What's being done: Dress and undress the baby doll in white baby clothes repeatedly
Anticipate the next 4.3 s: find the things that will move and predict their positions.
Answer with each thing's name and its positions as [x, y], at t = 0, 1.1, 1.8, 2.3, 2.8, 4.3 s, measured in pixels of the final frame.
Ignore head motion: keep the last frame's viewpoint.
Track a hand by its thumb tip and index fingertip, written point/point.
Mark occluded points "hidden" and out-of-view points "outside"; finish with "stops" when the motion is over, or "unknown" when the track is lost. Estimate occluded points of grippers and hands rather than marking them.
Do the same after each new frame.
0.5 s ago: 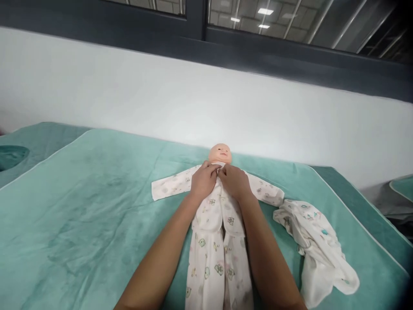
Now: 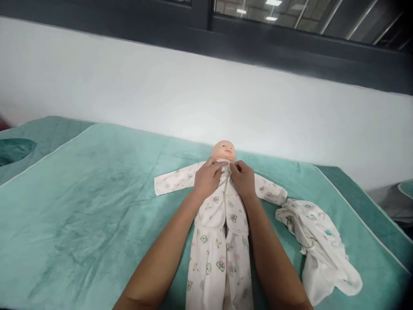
white baby shirt with green and pink print: [223, 192] [227, 191] [228, 191] [230, 194] [229, 192] [250, 192]
left hand: [219, 169]/[228, 164] [223, 176]/[231, 178] [230, 200]/[230, 197] [234, 197]/[228, 197] [232, 193]/[233, 194] [202, 169]/[202, 164]
right hand: [232, 164]/[233, 172] [236, 178]/[234, 183] [233, 204]/[244, 212] [239, 204]/[253, 212] [236, 197]/[245, 207] unknown

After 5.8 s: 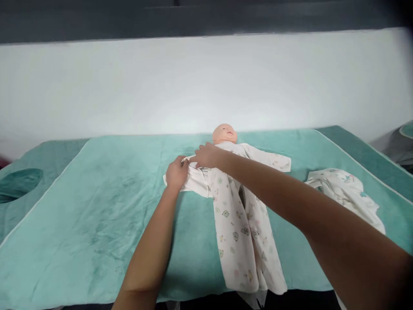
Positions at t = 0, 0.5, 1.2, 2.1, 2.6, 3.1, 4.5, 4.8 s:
white baby shirt with green and pink print: [202, 176] [205, 176] [259, 167] [257, 166] [255, 167] [247, 170] [256, 164] [256, 164]
white baby pants with green and pink print: [244, 229] [244, 229] [244, 229] [244, 229] [244, 229] [244, 229] [235, 231] [235, 231]
left hand: [186, 160]/[186, 158] [188, 171]/[189, 154] [220, 168]/[220, 156] [250, 162]/[249, 155] [252, 158]/[253, 153] [245, 153]/[246, 152] [208, 177]/[205, 174] [208, 177]/[207, 183]
right hand: [199, 165]/[199, 163] [201, 160]/[200, 156] [278, 163]/[282, 159] [281, 158]/[280, 163] [280, 159]/[279, 163] [286, 159]/[284, 162] [246, 181]/[243, 167] [247, 182]/[248, 177]

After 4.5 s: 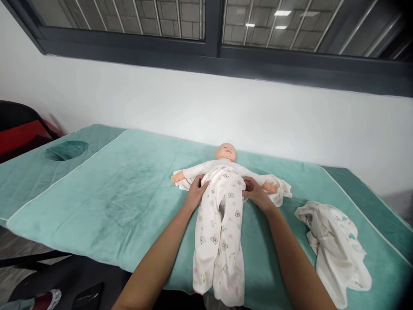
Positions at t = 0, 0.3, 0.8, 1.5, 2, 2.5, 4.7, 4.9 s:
white baby pants with green and pink print: [220, 231] [220, 231] [222, 233] [218, 235] [224, 239] [223, 230] [219, 289] [193, 226]
left hand: [209, 181]/[208, 179] [209, 181]/[207, 186] [210, 202]/[212, 182] [206, 190]/[205, 191] [212, 218]/[212, 195] [209, 204]/[205, 202] [161, 275]/[186, 257] [156, 220]/[162, 199]
right hand: [240, 193]/[241, 181] [241, 193]/[243, 190] [242, 197]/[244, 188] [241, 194]/[245, 192] [250, 197]/[250, 197] [243, 204]/[251, 208] outside/[224, 289] [212, 276]/[206, 230]

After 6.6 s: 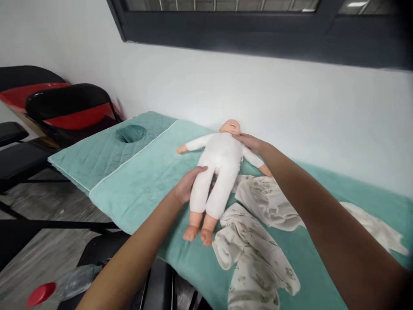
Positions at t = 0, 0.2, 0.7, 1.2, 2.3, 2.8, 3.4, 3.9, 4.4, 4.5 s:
baby doll: [221, 160] [206, 158] [209, 158] stops
white baby shirt with green and pink print: [266, 201] [266, 201] [277, 200] [365, 286] hidden hidden hidden hidden hidden hidden
white baby pants with green and pink print: [253, 257] [253, 257] [253, 257] [282, 292] hidden hidden hidden hidden hidden hidden
white baby shirt with teal print: [378, 231] [378, 231] [378, 231] [378, 231] [378, 231] [378, 231] outside outside hidden outside
left hand: [207, 169]/[218, 176] [192, 168]/[202, 174] [215, 207]/[222, 197] [304, 232]/[318, 228] unknown

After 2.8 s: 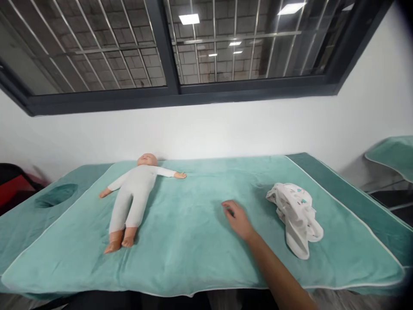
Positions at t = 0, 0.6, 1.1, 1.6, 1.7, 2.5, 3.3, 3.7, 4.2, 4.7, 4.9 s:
white baby shirt with teal print: [296, 219] [295, 221] [300, 216] [225, 198] [214, 197] [209, 208] [210, 226] [208, 215] [191, 208] [200, 204] [202, 193]
right hand: [226, 211]/[222, 208] [302, 206]/[302, 204] [298, 189]/[307, 196] [224, 184]/[231, 180] [210, 184]/[218, 177] [240, 203]/[240, 197] [191, 191]/[194, 197] [196, 177]/[202, 184] [199, 178]/[191, 170] [221, 176]/[212, 174] [231, 175]/[225, 172]

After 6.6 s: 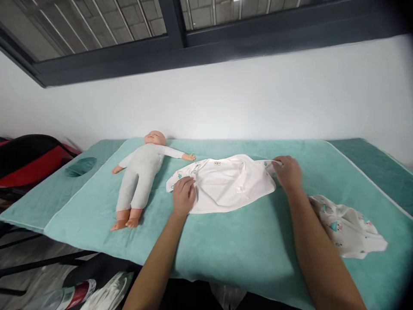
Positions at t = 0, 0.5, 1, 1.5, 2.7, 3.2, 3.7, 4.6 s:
left hand: [193, 187]/[197, 183] [199, 191]/[204, 186] [232, 169]/[237, 165] [234, 168]/[239, 165] [232, 166]/[234, 159] [232, 166]/[234, 158] [232, 166]/[235, 163] [226, 173]/[231, 168]
right hand: [275, 162]/[274, 161] [259, 175]/[267, 177] [257, 181]/[262, 184] [256, 185]/[258, 184] [253, 170]/[253, 166] [240, 205]/[248, 200] [246, 199]/[247, 201] [236, 185]/[239, 172]

